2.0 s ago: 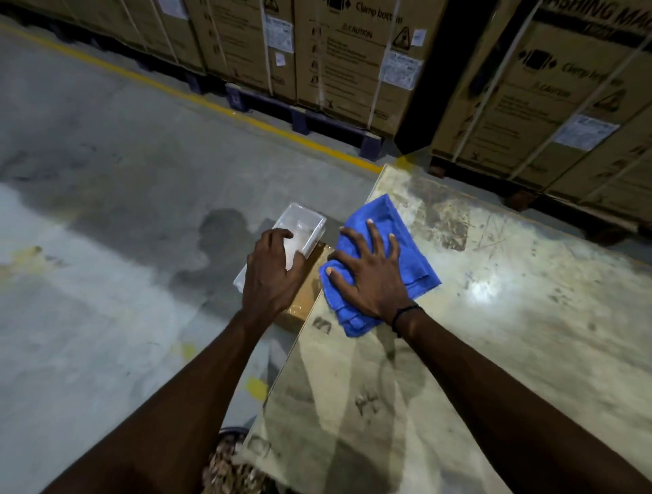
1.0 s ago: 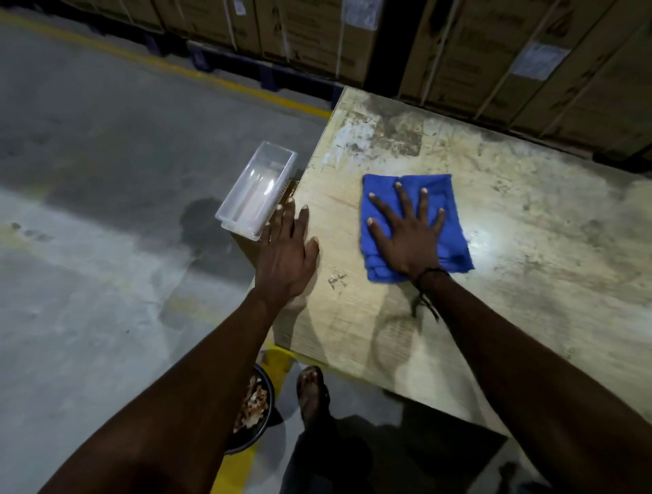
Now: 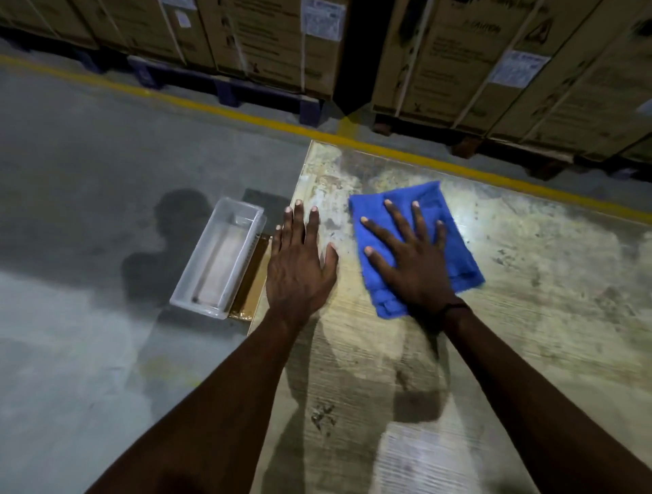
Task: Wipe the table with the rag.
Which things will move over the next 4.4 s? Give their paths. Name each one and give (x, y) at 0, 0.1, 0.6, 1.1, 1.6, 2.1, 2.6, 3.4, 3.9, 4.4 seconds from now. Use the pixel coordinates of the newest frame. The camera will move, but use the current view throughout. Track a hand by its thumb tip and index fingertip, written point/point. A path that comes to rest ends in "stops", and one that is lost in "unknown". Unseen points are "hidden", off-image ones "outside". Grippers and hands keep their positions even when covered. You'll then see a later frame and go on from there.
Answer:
blue rag: (411, 247) (453, 251) (492, 326) (514, 369) (606, 352) outside (594, 431) outside outside outside
left hand: (328, 245)/(308, 209) (327, 244)/(307, 208) (332, 249)/(315, 216) (403, 321)/(386, 281) (485, 377)/(467, 331) (489, 376)/(470, 331) (461, 389)/(457, 344) (457, 434)/(439, 397) (489, 436)/(464, 423) outside
right hand: (372, 251)/(373, 220) (410, 250)/(415, 220) (445, 324)/(450, 289) (466, 366)/(469, 327) (554, 337)/(563, 305) outside (545, 396)/(574, 368) (540, 471)/(544, 425) (588, 448)/(578, 429) outside

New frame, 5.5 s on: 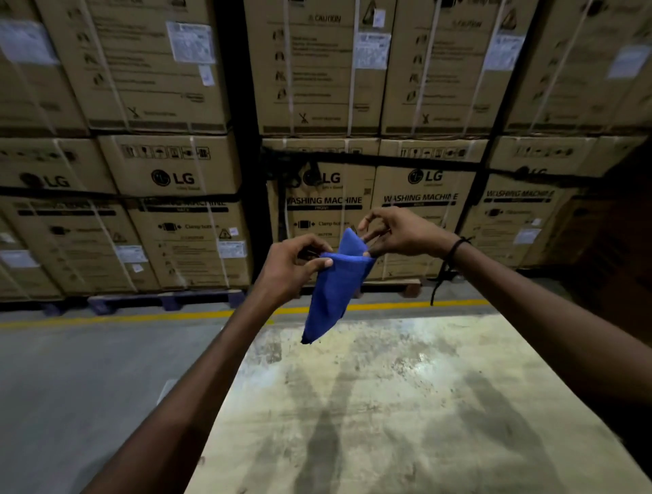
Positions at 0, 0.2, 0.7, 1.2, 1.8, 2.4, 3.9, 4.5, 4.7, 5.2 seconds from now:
blue rag: (335, 285) (337, 268) (334, 255) (335, 250) (327, 238) (317, 292) outside outside (63, 462) (141, 423)
left hand: (328, 262)/(327, 254) (327, 239)/(327, 232) (330, 210)/(327, 207) (345, 216)/(325, 195) (324, 223)/(315, 211) (307, 275)/(308, 266) outside outside/(3, 464) outside/(47, 423) (122, 443)/(135, 397)
right hand: (370, 254)/(363, 231) (369, 235)/(357, 217) (356, 201)/(348, 194) (351, 212)/(347, 197) (342, 239)/(351, 213) (310, 289)/(322, 250) outside outside/(39, 464) (54, 486)/(80, 418) (136, 439)/(158, 400)

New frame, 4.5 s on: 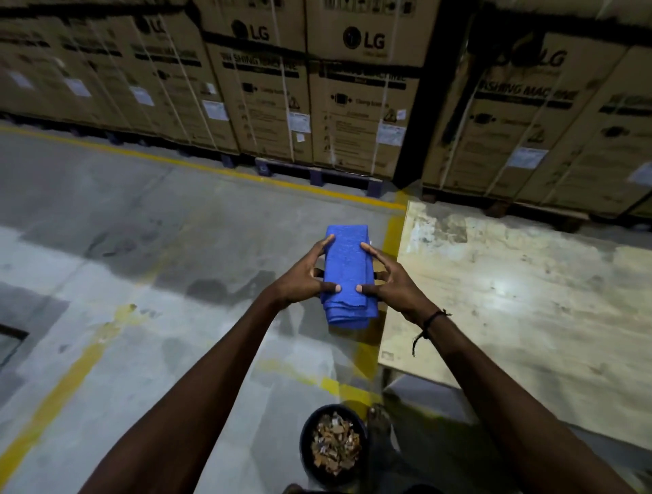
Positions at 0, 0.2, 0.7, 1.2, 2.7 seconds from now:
blue rag: (349, 275) (351, 254) (348, 256) (349, 266) (347, 265)
left hand: (341, 291)/(334, 239) (339, 269)/(339, 225) (337, 265)/(342, 236) (341, 274)/(346, 250) (339, 272)/(341, 254)
right hand: (355, 288)/(360, 246) (355, 266)/(361, 229) (350, 265)/(361, 243) (350, 272)/(359, 253) (353, 270)/(356, 257)

